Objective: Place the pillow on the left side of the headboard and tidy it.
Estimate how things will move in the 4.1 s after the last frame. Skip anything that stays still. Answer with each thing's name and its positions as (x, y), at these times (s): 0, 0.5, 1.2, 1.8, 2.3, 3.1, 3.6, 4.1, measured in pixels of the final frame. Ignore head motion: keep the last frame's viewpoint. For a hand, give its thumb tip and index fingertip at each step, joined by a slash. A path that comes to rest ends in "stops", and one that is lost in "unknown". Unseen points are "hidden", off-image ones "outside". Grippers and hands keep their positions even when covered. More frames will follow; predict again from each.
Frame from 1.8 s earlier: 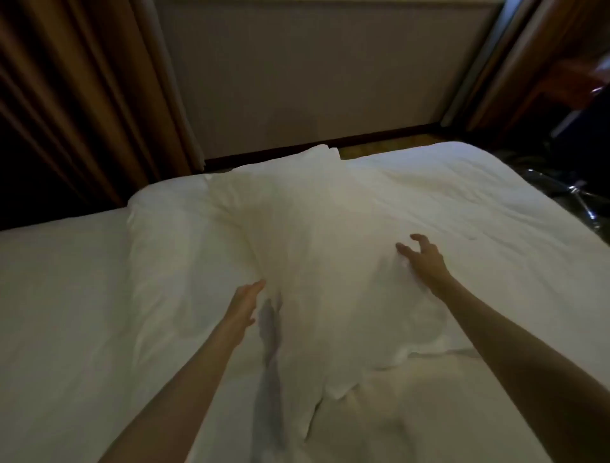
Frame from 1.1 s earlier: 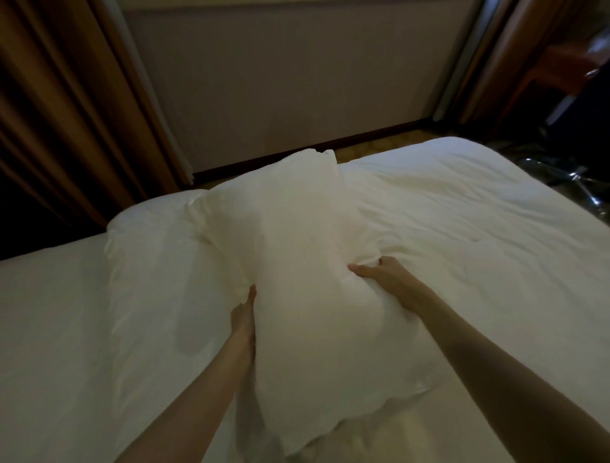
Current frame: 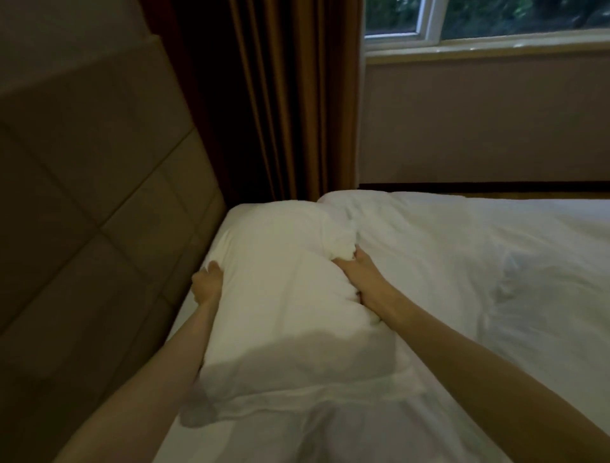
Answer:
white pillow: (291, 301) (242, 380) (181, 384) (183, 368) (158, 370) (172, 352) (192, 285) (208, 203)
left hand: (210, 264)/(208, 273) (183, 363)/(195, 367) outside/(88, 462) outside outside/(30, 455) (111, 317)/(117, 323) (115, 216)/(121, 215) (157, 118)/(167, 114)
right hand: (327, 258)/(340, 244) (252, 364)/(260, 335) (108, 444)/(111, 429) (125, 430)/(118, 422) (175, 348)/(160, 320) (207, 339)/(218, 321) (237, 284)/(229, 309) (246, 193)/(230, 201)

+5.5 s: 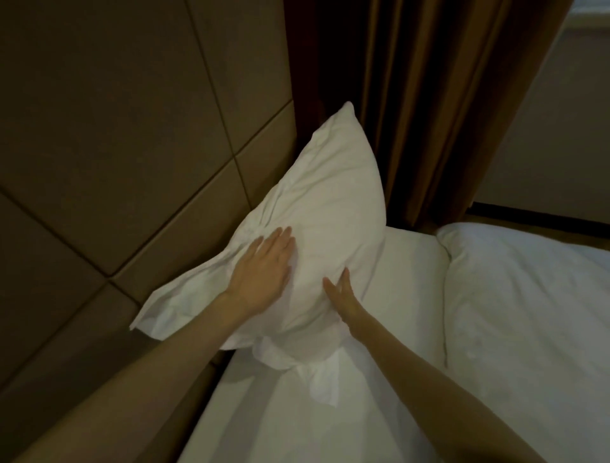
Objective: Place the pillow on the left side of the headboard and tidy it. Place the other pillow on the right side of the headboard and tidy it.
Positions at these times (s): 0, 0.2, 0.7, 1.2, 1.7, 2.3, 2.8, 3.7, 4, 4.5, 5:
white pillow: (300, 248) (291, 253) (294, 268) (302, 210) stops
left hand: (286, 268)/(289, 238) (257, 270)/(239, 247) (212, 273)/(221, 267) (303, 410)/(327, 388) unknown
right hand: (324, 275)/(345, 268) (340, 293)/(340, 291) (372, 297)/(367, 299) outside unknown

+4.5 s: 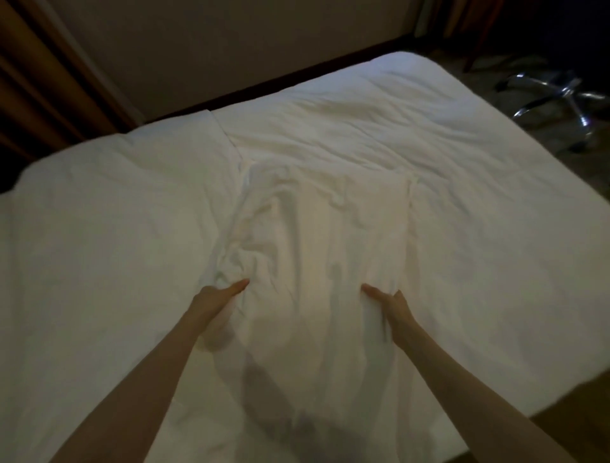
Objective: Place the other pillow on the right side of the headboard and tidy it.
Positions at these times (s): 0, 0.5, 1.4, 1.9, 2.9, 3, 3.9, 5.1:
white pillow: (310, 301) (273, 340) outside outside outside outside outside hidden
left hand: (246, 278)/(218, 289) (190, 282)/(176, 278) unknown
right hand: (361, 287)/(375, 284) (348, 273)/(368, 274) outside outside outside outside outside outside

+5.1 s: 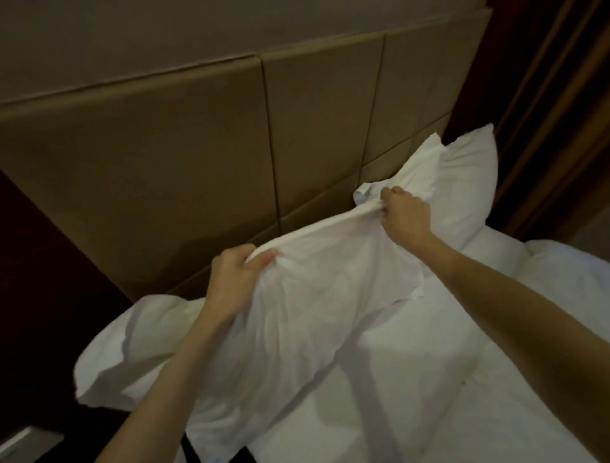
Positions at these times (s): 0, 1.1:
left hand: (271, 248)/(259, 275) (224, 282)/(226, 276)
right hand: (386, 204)/(386, 196) (356, 267)/(359, 259)

